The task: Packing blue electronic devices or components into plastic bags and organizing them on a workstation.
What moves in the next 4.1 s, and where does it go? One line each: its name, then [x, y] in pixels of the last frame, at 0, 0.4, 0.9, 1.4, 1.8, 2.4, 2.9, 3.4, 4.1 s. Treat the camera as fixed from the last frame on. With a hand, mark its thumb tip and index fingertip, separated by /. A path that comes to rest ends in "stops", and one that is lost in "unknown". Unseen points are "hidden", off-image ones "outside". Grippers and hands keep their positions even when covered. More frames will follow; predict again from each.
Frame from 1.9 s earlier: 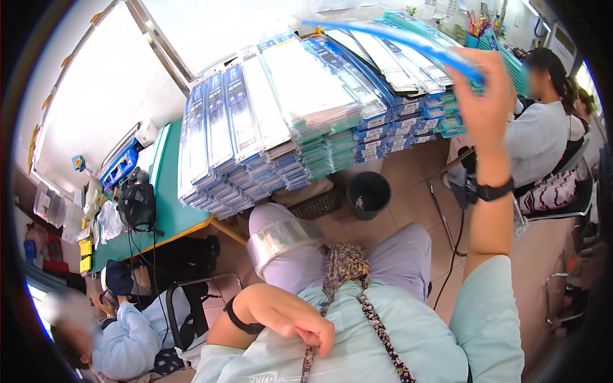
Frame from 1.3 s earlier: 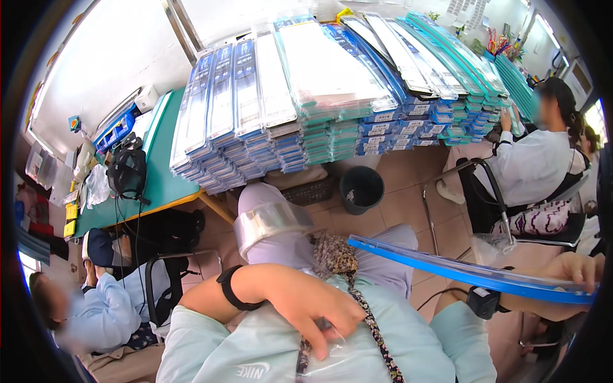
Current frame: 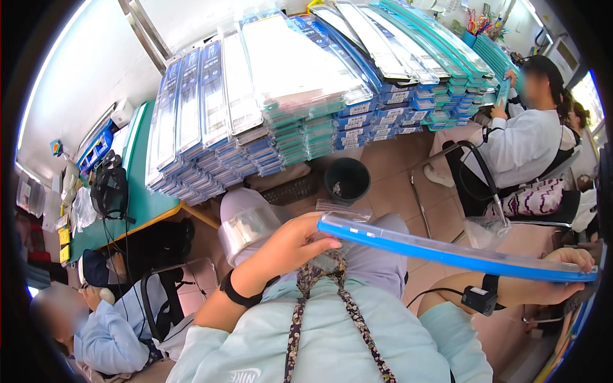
long blue case with clear lid: [455, 256] [463, 262] [487, 259] [502, 293] [468, 293] [420, 239] [326, 250] [153, 207] [132, 316]
clear plastic sleeve bag: [343, 213] [338, 234] [364, 243] [424, 271] [445, 284] [411, 227] [327, 236] [153, 207] [107, 280]
left hand: [336, 247]/[338, 235] [332, 255]/[340, 234] [333, 258]/[348, 240] [342, 268]/[368, 246] [307, 277]/[338, 251] [318, 289]/[307, 259] [289, 282]/[283, 252] [125, 217]/[146, 196] [75, 217]/[36, 173]
right hand: [580, 284]/[589, 271] [587, 270]/[594, 252] unknown

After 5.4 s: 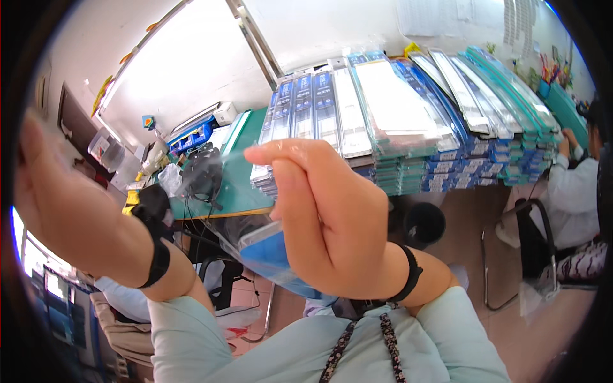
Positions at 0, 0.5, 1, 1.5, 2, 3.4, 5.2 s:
long blue case with clear lid: [278, 257] [310, 224] [299, 233] [314, 228] [315, 218] [309, 251] [270, 136]
clear plastic sleeve bag: [259, 235] [303, 205] [296, 223] [318, 235] [316, 222] [308, 249] [270, 136]
left hand: [62, 118]/[72, 109] [225, 191]/[228, 170] [315, 243]/[290, 201] [292, 253]/[296, 236] [282, 254]/[290, 252] [264, 268]/[290, 239] [267, 131]/[263, 138]
right hand: [288, 164]/[272, 142] [295, 208]/[305, 162] [313, 243]/[308, 202] [349, 220]/[346, 227] [369, 220]/[348, 207] [324, 253]/[306, 222] [373, 145]/[363, 155]

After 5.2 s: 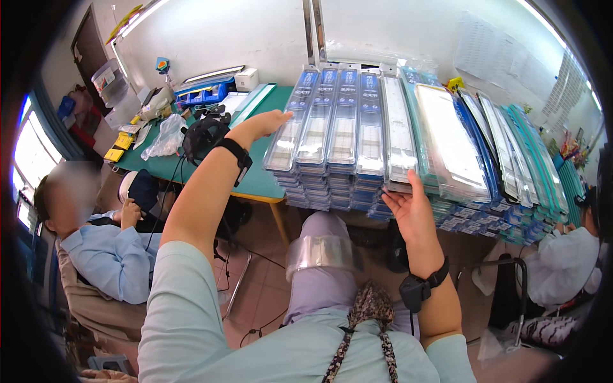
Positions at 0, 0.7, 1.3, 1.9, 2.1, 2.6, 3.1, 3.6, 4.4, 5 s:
long blue case with clear lid: [292, 120] [296, 120] [298, 120] [303, 127] stops
clear plastic sleeve bag: [292, 120] [296, 120] [298, 120] [303, 127] stops
long black case with white insert: [398, 126] [385, 111] [357, 123] [354, 130] [354, 130] [360, 128] [365, 135] [360, 164] [360, 164] [368, 140]
long black case with white insert: hidden hidden [406, 147] [406, 147] [406, 147] [401, 152] [407, 136] [379, 136] [348, 129] [321, 132]
left hand: [291, 113]/[282, 120] [308, 116]/[286, 117] [308, 112]/[284, 110] [318, 108]/[301, 106] [348, 169]/[342, 128] [342, 181]/[356, 149] [347, 179]/[359, 147] [348, 182]/[336, 144] [323, 153]/[321, 145] [334, 138]/[302, 126]
right hand: [413, 172]/[396, 177] [400, 156]/[381, 156] [364, 160]/[348, 177] [386, 197]/[401, 175] [392, 197]/[402, 171] [403, 197]/[403, 192] [407, 159]/[417, 141] [369, 179]/[369, 156] [385, 157]/[388, 141] [366, 161]/[379, 143]

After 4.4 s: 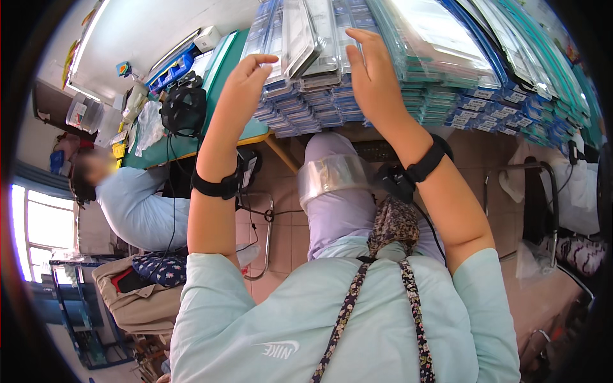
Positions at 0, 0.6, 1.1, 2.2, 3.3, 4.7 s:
long black case with white insert: [324, 40] [315, 37] [317, 33] [367, 25] [316, 26] [293, 37]
long black case with white insert: [299, 38] [279, 53] [277, 48] [314, 25] hidden [273, 74]
left hand: [277, 71]/[277, 65] [293, 54]/[260, 56] [285, 53]/[262, 61] [324, 27]/[296, 35] [300, 29]/[282, 42] [408, 134]/[440, 161]
right hand: [347, 51]/[347, 34] [328, 64]/[342, 41] [322, 98]/[338, 40] [385, 62]/[390, 37] [324, 58]/[338, 35] [414, 194]/[416, 177]

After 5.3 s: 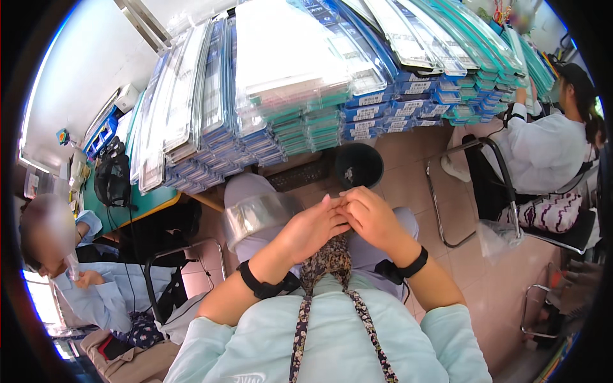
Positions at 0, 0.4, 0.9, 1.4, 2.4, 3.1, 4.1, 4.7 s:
left hand: [326, 193]/[354, 202] [315, 199]/[334, 194] [267, 213]/[266, 204] [265, 213]/[259, 203] stops
right hand: [348, 217]/[350, 211] [337, 217]/[337, 211] [381, 168]/[381, 166] [368, 156]/[371, 153] [363, 162]/[364, 164] unknown

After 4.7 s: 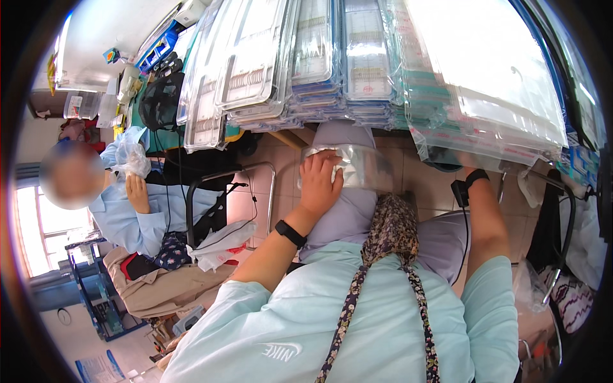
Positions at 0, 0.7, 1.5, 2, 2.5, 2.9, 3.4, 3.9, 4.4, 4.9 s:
clear plastic sleeve bag: hidden hidden hidden [359, 169] [357, 174] [415, 183] [423, 203] [458, 278] [519, 351] [511, 311]
left hand: [338, 172]/[338, 161] [338, 175]/[338, 163] [337, 174]/[336, 162] [342, 192]/[338, 148] [339, 198]/[335, 155] [332, 197]/[329, 154] [335, 197]/[331, 152] [402, 271]/[432, 237] [436, 288]/[441, 282] [442, 253]/[446, 248]

